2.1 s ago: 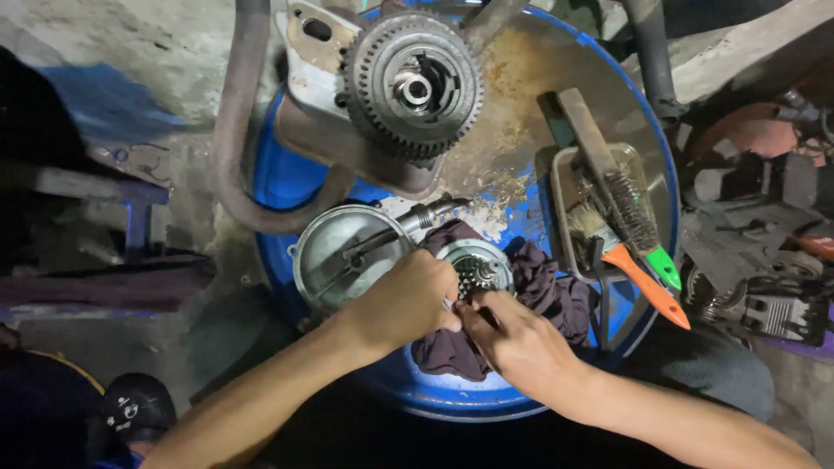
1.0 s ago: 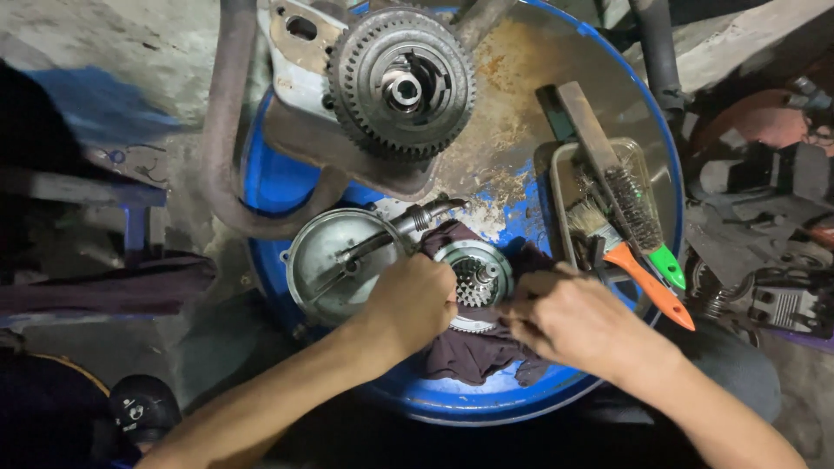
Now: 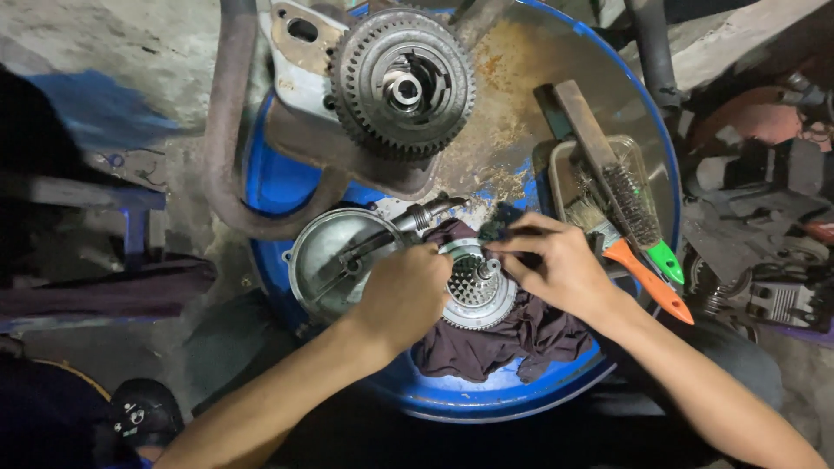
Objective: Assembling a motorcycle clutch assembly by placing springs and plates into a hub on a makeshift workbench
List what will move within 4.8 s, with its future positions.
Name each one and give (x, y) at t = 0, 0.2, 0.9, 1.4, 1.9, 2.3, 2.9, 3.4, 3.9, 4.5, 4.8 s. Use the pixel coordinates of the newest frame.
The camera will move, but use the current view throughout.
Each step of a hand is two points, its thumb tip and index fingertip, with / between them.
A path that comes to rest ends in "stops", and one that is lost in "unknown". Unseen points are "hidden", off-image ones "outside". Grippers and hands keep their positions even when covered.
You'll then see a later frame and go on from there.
dark purple rag: (511, 331) (513, 331) (518, 325) (525, 322) (514, 329) (506, 334) (520, 295) (491, 332) (526, 288) (487, 336) (489, 334)
left hand: (444, 296)/(437, 279) (456, 264)/(447, 257) (442, 246)/(435, 249) (451, 215)/(442, 210) (443, 255)/(449, 247) (439, 288)/(433, 282) (451, 300)/(417, 292) (456, 318)/(441, 313) (457, 311)/(445, 316) (444, 279)/(435, 288) (441, 291)/(430, 295)
right hand: (502, 260)/(489, 253) (488, 250)/(473, 248) (456, 254)/(460, 265) (459, 252)/(436, 280) (507, 266)/(504, 268) (506, 302)/(506, 298) (451, 336)/(444, 320) (523, 327)/(506, 321) (470, 344)/(463, 310) (498, 327)/(501, 318) (510, 313)/(508, 320)

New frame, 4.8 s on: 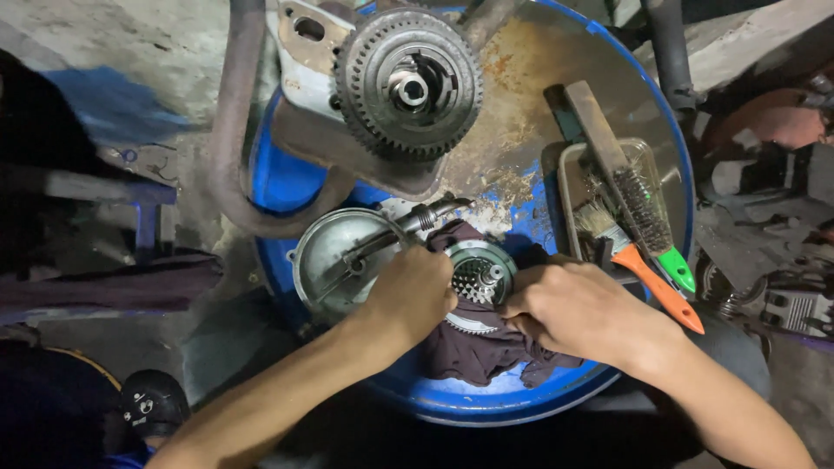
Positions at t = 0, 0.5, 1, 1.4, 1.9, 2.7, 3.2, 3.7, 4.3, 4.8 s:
steel gear cluster on shaft: (476, 284) (479, 287) (477, 279) (483, 284) (490, 285) (468, 292) (454, 292) (456, 288) (460, 295) (469, 294)
dark purple rag: (493, 339) (495, 341) (485, 341) (512, 337) (526, 335) (519, 331) (505, 329) (503, 330) (504, 334) (514, 336)
left hand: (445, 294)/(433, 298) (451, 304)/(441, 301) (476, 330)/(437, 313) (498, 300)/(463, 243) (496, 281)/(474, 291) (438, 290)/(452, 296) (417, 275)/(434, 284) (417, 276)/(438, 288) (431, 282)/(444, 298) (442, 280)/(450, 296)
right hand: (514, 318)/(512, 325) (517, 334)/(529, 330) (496, 340)/(511, 319) (527, 291)/(532, 297) (536, 274)/(548, 261) (518, 279)/(520, 291) (498, 295)/(493, 287) (508, 295)/(503, 287) (504, 307)/(507, 307) (526, 318)/(523, 303)

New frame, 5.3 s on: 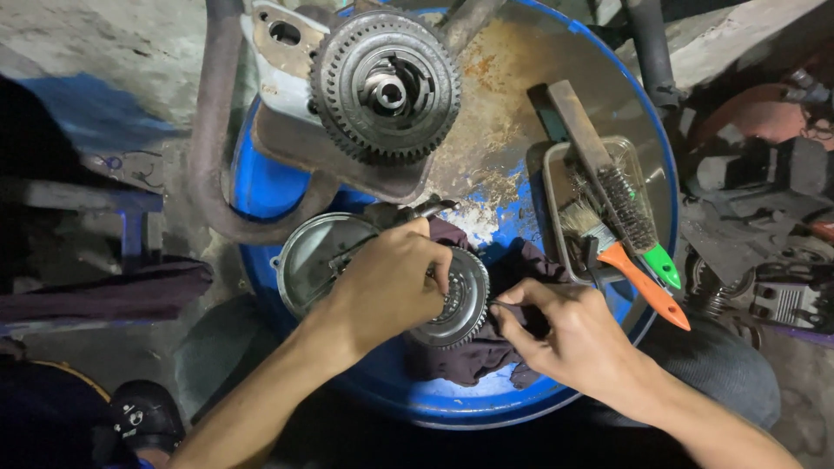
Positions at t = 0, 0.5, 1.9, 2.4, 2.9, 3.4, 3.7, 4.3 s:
steel gear cluster on shaft: (452, 297) (452, 295) (455, 268) (457, 268) (457, 268) (454, 269) (455, 270) (472, 271)
left hand: (426, 288)/(435, 304) (418, 278)/(435, 294) (421, 254)/(425, 259) (419, 254)/(427, 259) (426, 247)/(436, 255) (422, 246)/(434, 257) (420, 255)/(429, 260) (442, 257)/(450, 261)
right hand: (496, 315)/(501, 308) (488, 333)/(485, 333) (492, 301)/(505, 300) (493, 301)/(503, 299) (482, 326)/(484, 318) (493, 309)/(501, 297) (488, 308)/(501, 304) (493, 291)/(500, 300)

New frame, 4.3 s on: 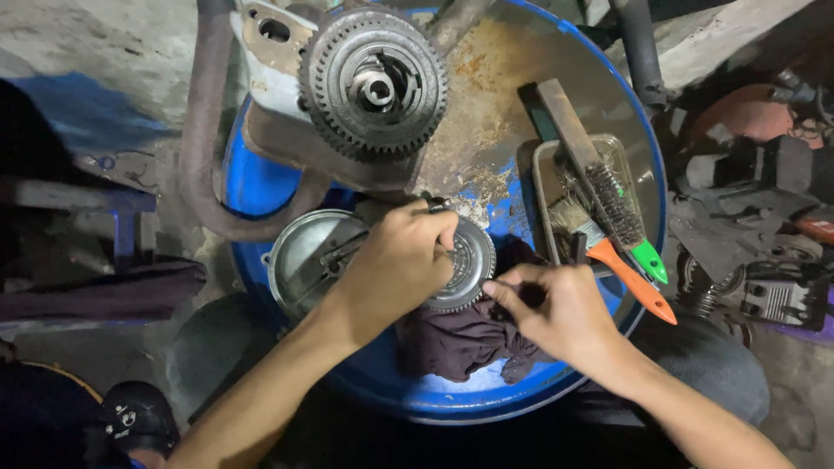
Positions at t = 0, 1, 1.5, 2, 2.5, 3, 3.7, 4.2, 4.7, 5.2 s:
steel gear cluster on shaft: (460, 264) (451, 263) (441, 261) (442, 260) (446, 260) (464, 260) (469, 281) (468, 289) (457, 285) (461, 284)
left hand: (430, 250)/(438, 255) (420, 245)/(436, 249) (404, 243)/(422, 245) (399, 242)/(420, 248) (403, 248)/(423, 250) (435, 269)/(447, 257) (456, 280)/(457, 272) (460, 278)/(468, 285) (458, 306)/(452, 265) (459, 306)/(445, 268)
right hand: (482, 284)/(489, 293) (483, 287)/(473, 284) (481, 301)/(467, 295) (479, 297)/(483, 286) (483, 296)/(485, 293) (477, 277)/(490, 272) (484, 312)/(474, 315) (492, 306)/(491, 293) (484, 284)/(477, 281) (487, 281)/(483, 285)

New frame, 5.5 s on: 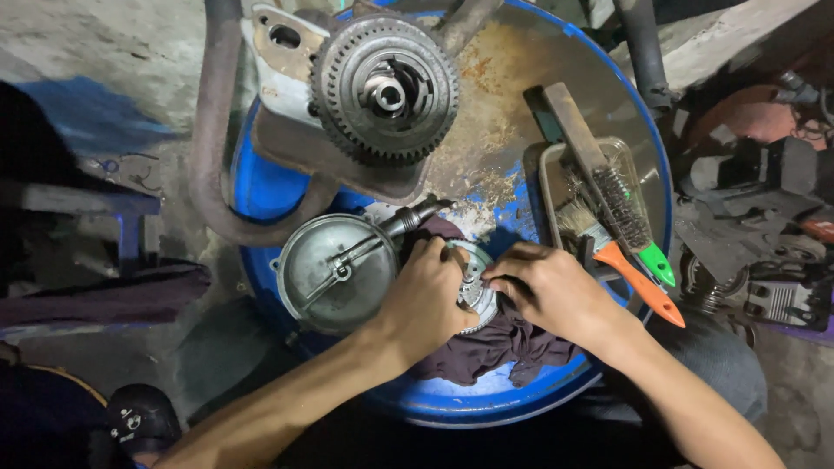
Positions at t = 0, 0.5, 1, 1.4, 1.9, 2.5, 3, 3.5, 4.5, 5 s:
left hand: (471, 311)/(462, 275) (455, 314)/(469, 278) (469, 311)/(457, 266) (456, 315)/(466, 278) (452, 313)/(462, 269) (446, 313)/(457, 268) (446, 311)/(457, 264) (449, 312)/(457, 271) (459, 311)/(443, 267) (458, 312)/(449, 263)
right hand: (486, 283)/(487, 285) (493, 282)/(489, 281) (494, 280)/(494, 284) (494, 286)/(492, 285) (484, 288)/(484, 284) (486, 288)/(490, 274) (488, 295)/(494, 281) (487, 290)/(507, 273) stops

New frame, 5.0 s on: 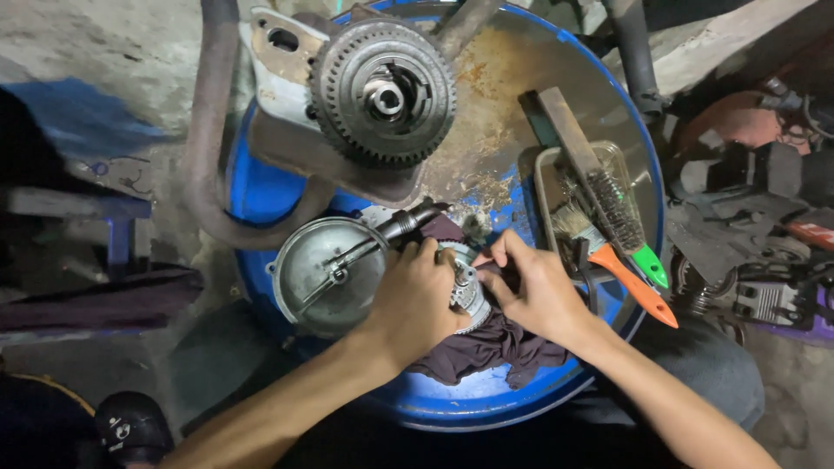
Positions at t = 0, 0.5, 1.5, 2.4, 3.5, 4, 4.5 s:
dark purple rag: (495, 339) (496, 338) (502, 322) stops
left hand: (456, 313)/(446, 264) (446, 316)/(441, 257) (473, 281)/(460, 269) (457, 260)/(456, 285) (457, 266)/(441, 254) (485, 273)/(470, 262) (468, 275)/(466, 275)
right hand: (479, 282)/(500, 270) (472, 274)/(489, 263) (498, 257)/(524, 246) (491, 253)/(488, 255) (458, 281)/(464, 264) (459, 272)/(478, 276) (469, 276)/(471, 261)

